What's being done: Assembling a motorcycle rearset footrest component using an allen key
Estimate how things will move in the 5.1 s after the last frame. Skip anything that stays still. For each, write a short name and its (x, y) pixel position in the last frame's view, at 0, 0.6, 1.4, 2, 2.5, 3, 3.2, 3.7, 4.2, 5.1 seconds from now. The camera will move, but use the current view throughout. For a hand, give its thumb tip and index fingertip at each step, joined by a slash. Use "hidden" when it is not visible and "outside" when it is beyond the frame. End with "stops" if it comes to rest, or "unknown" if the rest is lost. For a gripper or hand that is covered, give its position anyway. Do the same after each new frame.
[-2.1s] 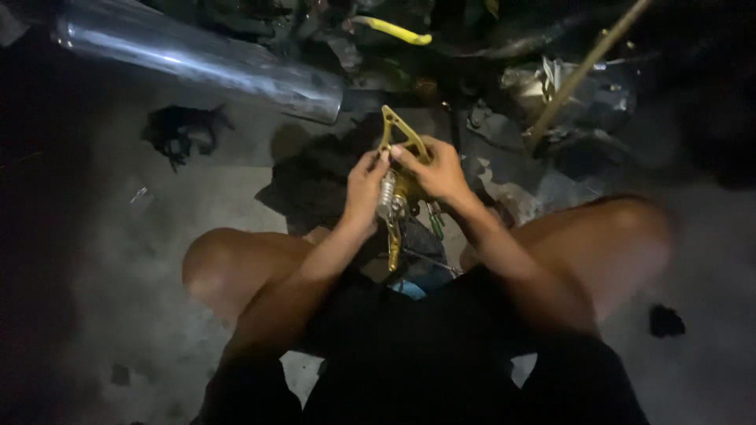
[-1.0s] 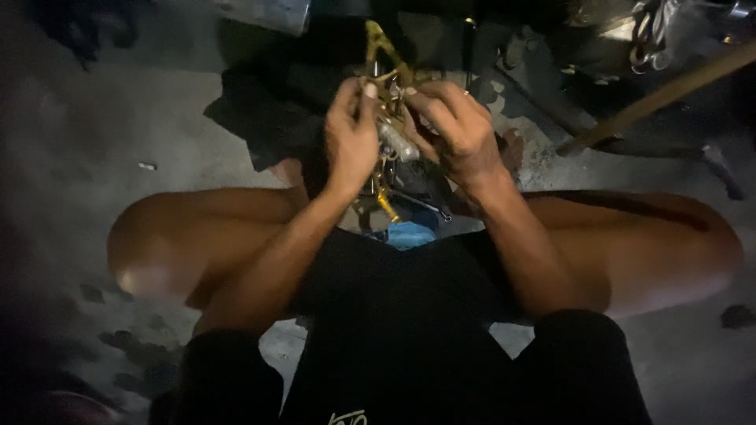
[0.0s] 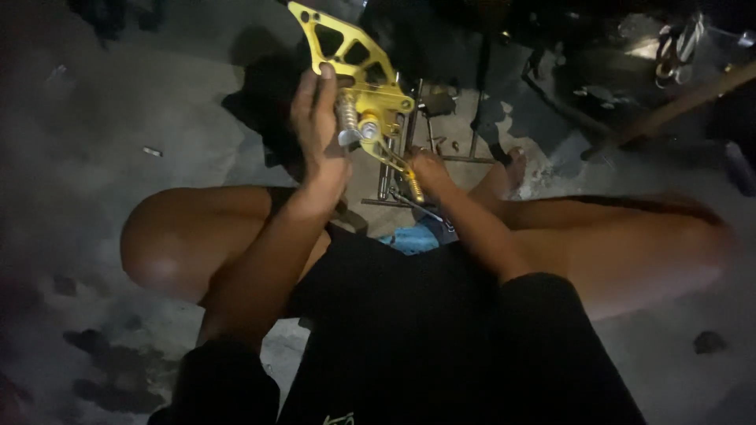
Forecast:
gold rearset footrest assembly: (365, 102) (382, 98) (387, 101) (364, 97) (373, 111) (345, 89) (351, 92) (344, 94) (351, 97) (384, 98)
small metal rod-end joint with bolt: hidden hidden (447, 116) (452, 122) (459, 128) hidden hidden hidden hidden (434, 152)
left hand: (324, 72)/(338, 69) (338, 66)/(341, 71) (346, 60)/(369, 70) (309, 72)/(343, 65) (323, 85)/(347, 81) (286, 77)/(318, 70) (291, 81)/(320, 74) (286, 80)/(321, 74) (295, 81)/(319, 69) (325, 73)/(356, 74)
right hand: (411, 170)/(415, 173) (416, 167)/(422, 160) (449, 126)/(443, 101) (457, 132)/(458, 99) (456, 135)/(457, 109) (441, 167)/(441, 148) (428, 170)/(428, 171) (492, 139)/(498, 153) (447, 157)/(459, 149) (435, 139)/(444, 112)

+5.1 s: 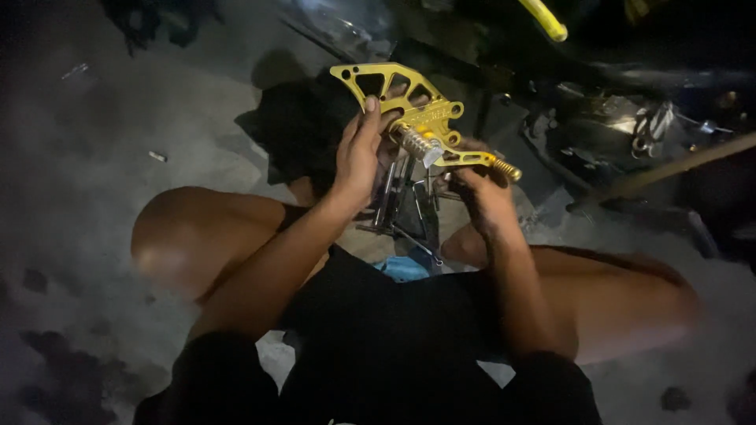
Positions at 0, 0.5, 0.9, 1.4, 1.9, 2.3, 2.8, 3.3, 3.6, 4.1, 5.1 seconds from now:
gold rearset footrest assembly: (417, 122) (419, 134) (413, 117) (430, 126) (423, 114) (423, 117) (425, 117) (422, 115) (426, 118) (443, 129) (422, 125)
small metal rod-end joint with bolt: (446, 177) (435, 171) (425, 166) (447, 173) (434, 162) (449, 163) (444, 158) (446, 157) (443, 164) (444, 177) (439, 172)
left hand: (373, 91)/(391, 98) (372, 135)/(380, 139) (364, 102)/(390, 115) (402, 81)/(418, 95) (378, 77)/(399, 100) (372, 84)/(402, 91) (373, 82)/(404, 97) (369, 95)/(394, 112) (378, 88)/(402, 105) (415, 102)/(425, 100) (393, 96)/(399, 114)
right hand: (450, 166)/(459, 144) (465, 151)/(476, 136) (416, 180)/(430, 161) (431, 173)/(456, 159) (429, 173)/(450, 164) (438, 167)/(446, 153) (434, 171)/(460, 152) (458, 160)/(452, 149) (455, 164)/(442, 162) (451, 177)/(431, 168) (437, 174)/(436, 168)

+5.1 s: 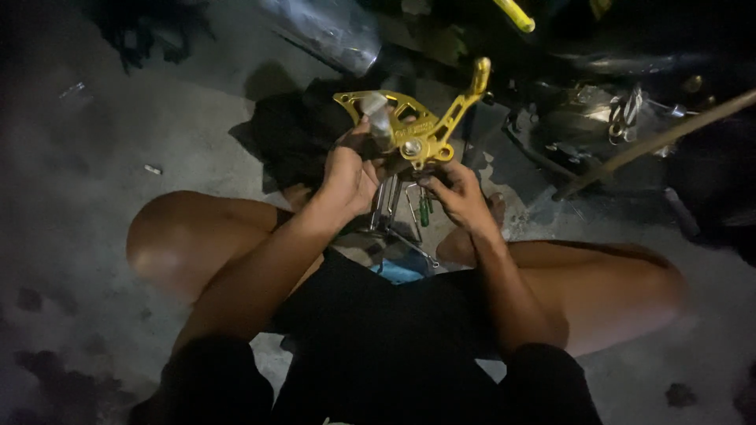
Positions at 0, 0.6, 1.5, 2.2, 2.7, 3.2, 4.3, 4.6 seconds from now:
gold rearset footrest assembly: (402, 130) (405, 121) (411, 133) (422, 130) (402, 120) (396, 116) (385, 116) (387, 114)
small metal rod-end joint with bolt: (423, 175) (434, 169) (432, 157) (429, 164) hidden hidden hidden hidden
left hand: (372, 103)/(380, 119) (358, 95)/(351, 109) (371, 114)/(377, 129) (446, 159)/(431, 169) (423, 161)/(420, 148) (426, 173)/(415, 124) (398, 156)/(392, 107) (403, 146)/(402, 143)
right hand: (421, 177)/(420, 171) (451, 183)/(451, 168) (422, 173)/(448, 133) (433, 164)/(427, 151) (474, 158)/(462, 158) (461, 177)/(466, 173) (440, 184)/(444, 175) (427, 183)/(429, 181)

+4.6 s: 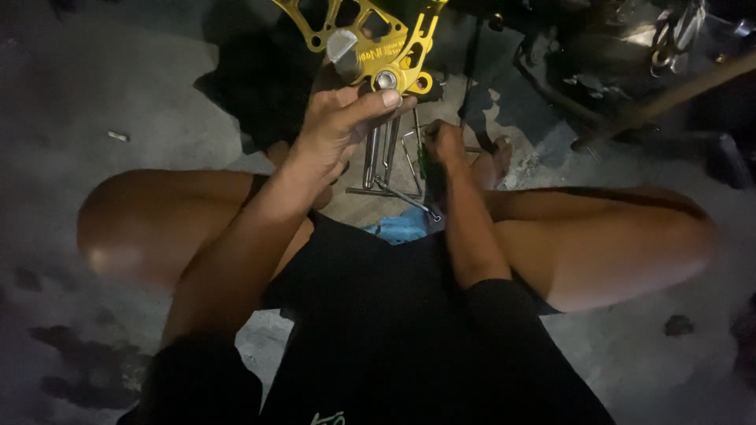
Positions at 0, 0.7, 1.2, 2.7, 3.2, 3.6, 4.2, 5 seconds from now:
gold rearset footrest assembly: (373, 54) (381, 57) (383, 45) (377, 55) (381, 58) (371, 67) (379, 74) (370, 73)
small metal rod-end joint with bolt: hidden hidden hidden (401, 101) (410, 111) (402, 128) (411, 130) hidden
left hand: (395, 95)/(395, 91) (405, 95)/(402, 103) (398, 85)/(395, 92) (398, 92)/(375, 55) (403, 108)/(369, 50) (389, 126)/(360, 57) (398, 129)/(366, 69) (399, 126)/(350, 62)
right hand: (427, 134)/(429, 131) (422, 148)/(411, 137) (423, 139)/(423, 136) (450, 141)/(429, 130) (435, 114)/(451, 87) (435, 135)/(458, 94) (430, 136)/(440, 117) (420, 130)/(422, 130)

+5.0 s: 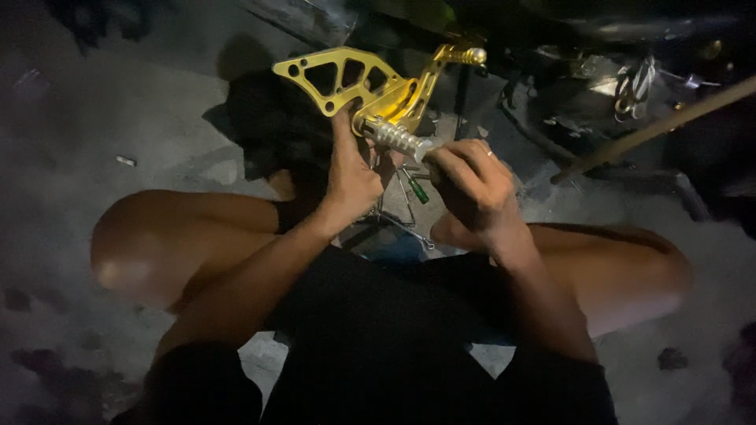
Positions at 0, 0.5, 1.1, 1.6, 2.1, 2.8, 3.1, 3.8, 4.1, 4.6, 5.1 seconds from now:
gold rearset footrest assembly: (380, 103) (379, 107) (381, 103) (384, 104) (388, 101) (388, 100) (391, 99) (391, 87) (374, 74) (387, 65) (367, 111)
small metal rod-end joint with bolt: hidden hidden hidden hidden hidden hidden hidden (405, 141) (409, 134) (445, 134) (421, 151)
left hand: (407, 151)/(363, 93) (394, 145)/(354, 97) (397, 133)/(363, 95) (398, 138)/(371, 98) (386, 150)/(370, 103) (380, 154)/(372, 98) (380, 155)/(373, 105) (405, 116)/(367, 69) (417, 126)/(358, 59) (422, 124)/(367, 59) (394, 155)/(342, 106)
right hand: (429, 156)/(431, 157) (425, 159)/(428, 162) (407, 169)/(427, 139) (422, 163)/(440, 176) (421, 170)/(442, 174) (417, 166)/(440, 169) (419, 161)/(436, 179) (404, 162)/(406, 161) (420, 151)/(419, 148) (477, 171)/(483, 155) (459, 167)/(458, 148)

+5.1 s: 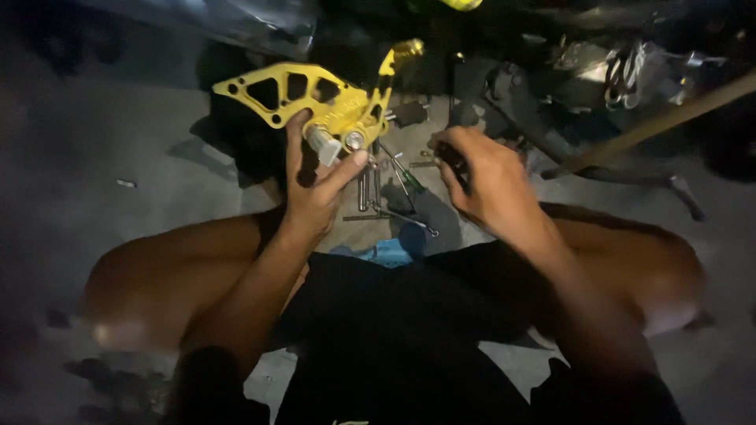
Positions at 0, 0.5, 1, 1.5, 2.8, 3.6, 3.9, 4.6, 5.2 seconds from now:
gold rearset footrest assembly: (340, 113) (346, 118) (345, 118) (348, 112) (364, 120) (365, 123) (371, 125) stops
long silver allen key: (404, 189) (404, 189) (404, 189) (395, 198) (406, 180) (356, 194) (333, 187) (380, 193) (348, 187)
small metal rod-end joint with bolt: (397, 152) (384, 164) (382, 162) (387, 158) hidden hidden hidden hidden hidden
left hand: (372, 156)/(315, 110) (385, 158)/(335, 115) (375, 155)/(326, 114) (385, 149)/(332, 106) (386, 162)/(356, 111) (393, 160)/(354, 115) (396, 164)/(357, 117) (394, 165)/(358, 119) (394, 167)/(359, 125)
right hand: (442, 162)/(438, 143) (398, 180)/(403, 179) (411, 162)/(414, 162) (407, 175)/(409, 179) (470, 208)/(498, 181) (445, 230)/(456, 202) (436, 219)/(431, 193) (457, 225)/(445, 184) (435, 217)/(428, 191)

